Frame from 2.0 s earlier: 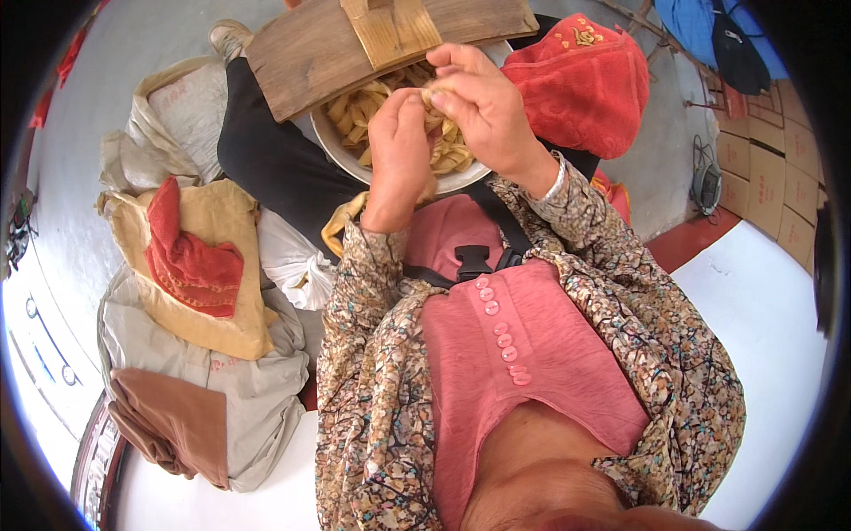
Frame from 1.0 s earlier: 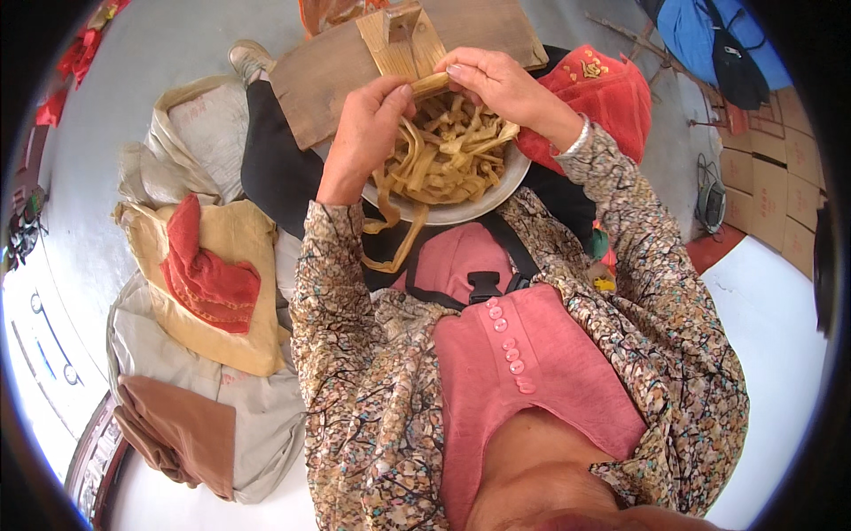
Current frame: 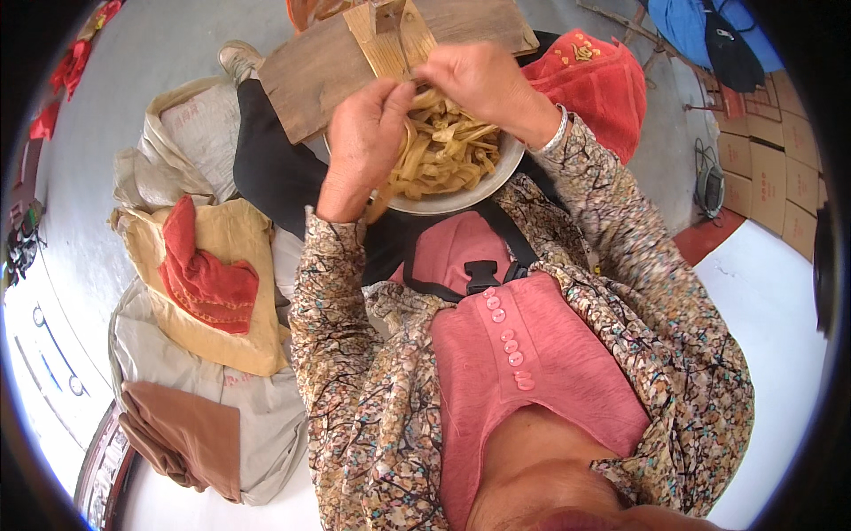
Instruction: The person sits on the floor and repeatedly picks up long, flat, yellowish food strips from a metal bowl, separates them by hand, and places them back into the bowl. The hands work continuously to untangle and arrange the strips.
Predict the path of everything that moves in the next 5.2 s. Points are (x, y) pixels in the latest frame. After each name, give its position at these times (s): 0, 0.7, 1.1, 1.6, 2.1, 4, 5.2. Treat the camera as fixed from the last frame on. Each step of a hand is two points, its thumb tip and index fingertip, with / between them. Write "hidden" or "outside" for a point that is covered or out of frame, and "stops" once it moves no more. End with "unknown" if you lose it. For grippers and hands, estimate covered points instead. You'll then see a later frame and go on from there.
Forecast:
long yellowish food strip bunch: (415, 82) (428, 101) (448, 144) (435, 124) (443, 134) (442, 93) (438, 126)
left hand: (410, 86)/(412, 100) (441, 129)/(442, 121) (441, 158)/(437, 127) (425, 119)/(428, 111) (435, 150)/(431, 143) (461, 115)/(470, 102) (430, 131)/(442, 133)
right hand: (416, 73)/(433, 73) (428, 100)/(417, 88) (447, 143)/(430, 149) (442, 128)/(435, 126) (449, 114)/(435, 98) (441, 84)/(417, 72) (448, 126)/(445, 121)

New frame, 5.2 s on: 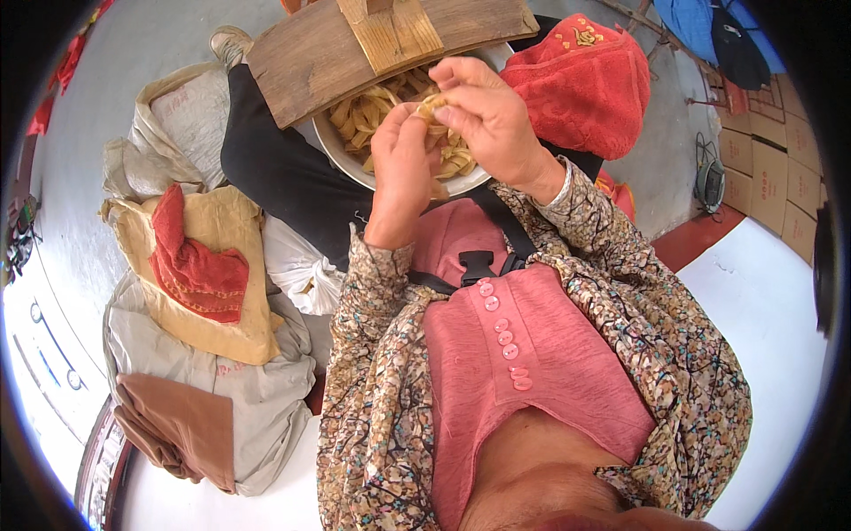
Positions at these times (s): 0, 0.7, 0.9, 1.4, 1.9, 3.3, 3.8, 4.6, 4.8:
long yellowish food strip bunch: (431, 109) (437, 124) (454, 121) (399, 36) (406, 57) (440, 144) (436, 121) (440, 115) (449, 121)
left hand: (422, 114)/(435, 116) (441, 142)/(437, 140) (440, 134)/(444, 133) (371, 38)/(375, 36) (393, 64)/(396, 64) (428, 162)/(427, 136) (443, 134)/(428, 115) (427, 136)/(423, 126) (431, 137)/(427, 129)
right hand: (441, 109)/(438, 103) (465, 141)/(459, 127) (478, 120)/(471, 110) (427, 23)/(423, 17) (415, 58)/(415, 44) (433, 146)/(426, 161) (437, 128)/(431, 124) (453, 97)/(436, 84) (466, 122)/(446, 102)

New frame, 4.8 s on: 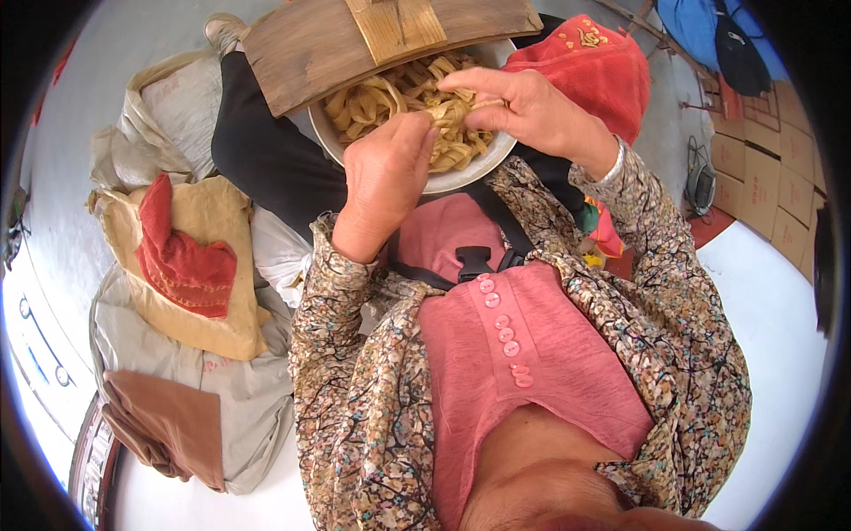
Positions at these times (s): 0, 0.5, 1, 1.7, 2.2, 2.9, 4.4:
long yellowish food strip bunch: (449, 114) (439, 79) (403, 20) (411, 49) (424, 78) (436, 125) (433, 123)
left hand: (430, 130)/(426, 121) (418, 88)/(420, 89) (370, 26)/(374, 31) (413, 47)/(412, 50) (390, 85)/(417, 89) (427, 134)/(424, 109) (421, 139)/(416, 129)
right hand: (467, 116)/(447, 95) (461, 79)/(462, 82) (433, 10)/(425, 11) (403, 31)/(415, 32) (416, 82)/(386, 83) (431, 119)/(415, 133) (449, 127)/(450, 118)

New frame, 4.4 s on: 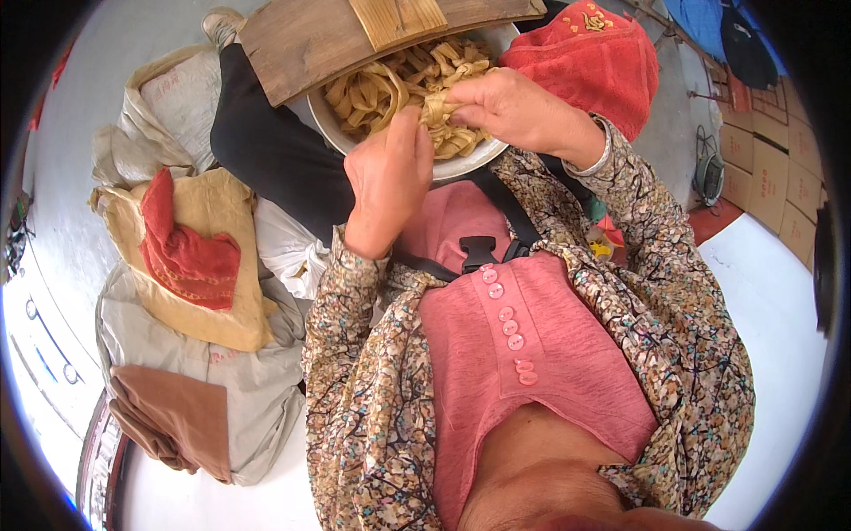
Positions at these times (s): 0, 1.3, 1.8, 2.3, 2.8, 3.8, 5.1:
long yellowish food strip bunch: (436, 109) (459, 101) (409, 9) (446, 17) (456, 75) (439, 115) (452, 81)
left hand: (424, 126)/(419, 115) (444, 107)/(448, 117) (378, 10)/(387, 14) outside/(329, 3) outside (414, 182)/(418, 142) (456, 117)/(460, 97)
right hand: (453, 114)/(454, 105) (478, 87)/(465, 86) outside (463, 5)/(444, 11) (468, 73)/(457, 58) (498, 193)/(478, 133) (448, 87)/(433, 54)

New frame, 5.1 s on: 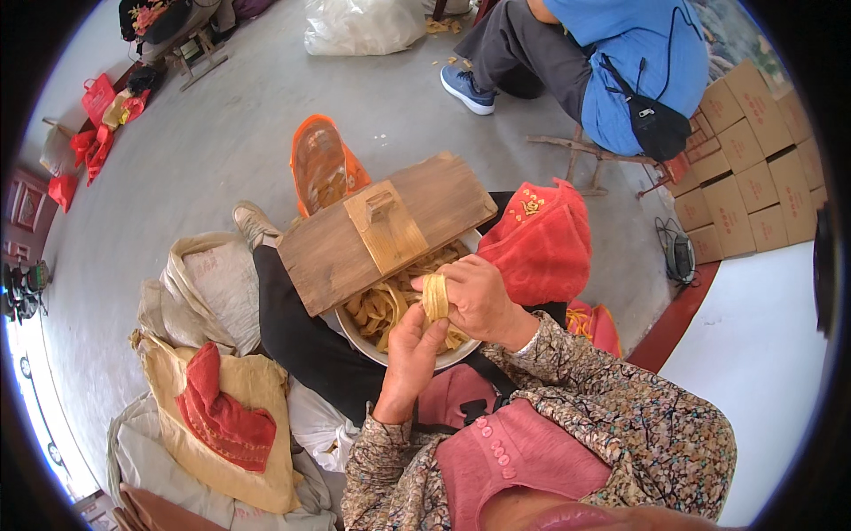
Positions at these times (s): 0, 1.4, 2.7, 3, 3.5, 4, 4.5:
long yellowish food strip bunch: (435, 296) (422, 315) (398, 247) (392, 235) (423, 268) (521, 287) (429, 281)
left hand: (442, 321)/(443, 305) (417, 338)/(412, 331) (377, 258)/(381, 251) (369, 240)/(369, 240) (437, 278)/(447, 283) (440, 319)/(452, 301) (430, 301)/(428, 293)
right hand: (433, 302)/(419, 281) (437, 288)/(424, 287) (417, 234)/(409, 236) (411, 224)/(407, 224) (413, 252)/(422, 249) (471, 320)/(459, 306) (422, 280)/(415, 274)

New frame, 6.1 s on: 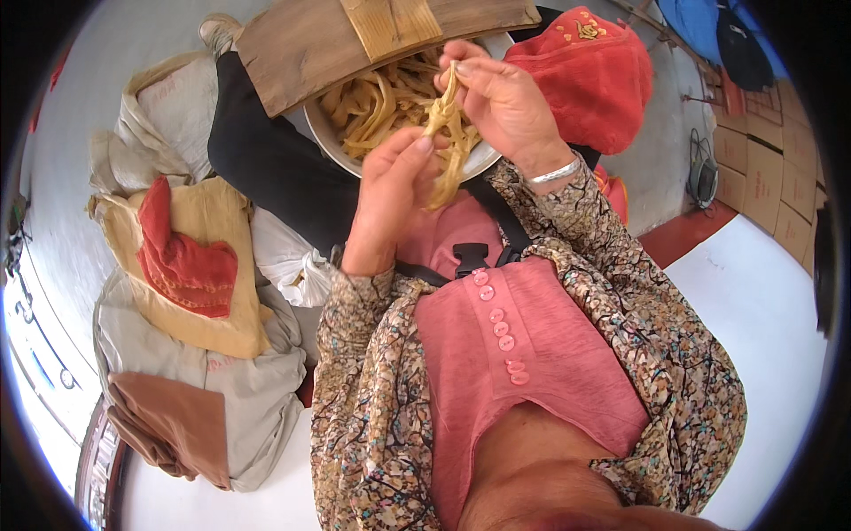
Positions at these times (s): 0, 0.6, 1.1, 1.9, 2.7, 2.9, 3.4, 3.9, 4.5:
long yellowish food strip bunch: (444, 112) (445, 120) (409, 44) (409, 55) (455, 69) (433, 74) (457, 124) (437, 100) (438, 116)
left hand: (421, 129)/(440, 143) (427, 125)/(429, 116) (384, 53)/(392, 50) (384, 53)/(385, 58) (465, 117)/(460, 75) (443, 100)/(445, 81) (437, 138)/(444, 115) (450, 114)/(431, 91) (434, 132)/(448, 128)
right hand: (452, 82)/(437, 84) (451, 121)/(458, 105) (440, 34)/(428, 40) (433, 44)/(429, 30) (434, 79)/(409, 58) (429, 76)/(417, 62) (453, 116)/(429, 129) (440, 115)/(432, 105) (449, 77)/(430, 75)

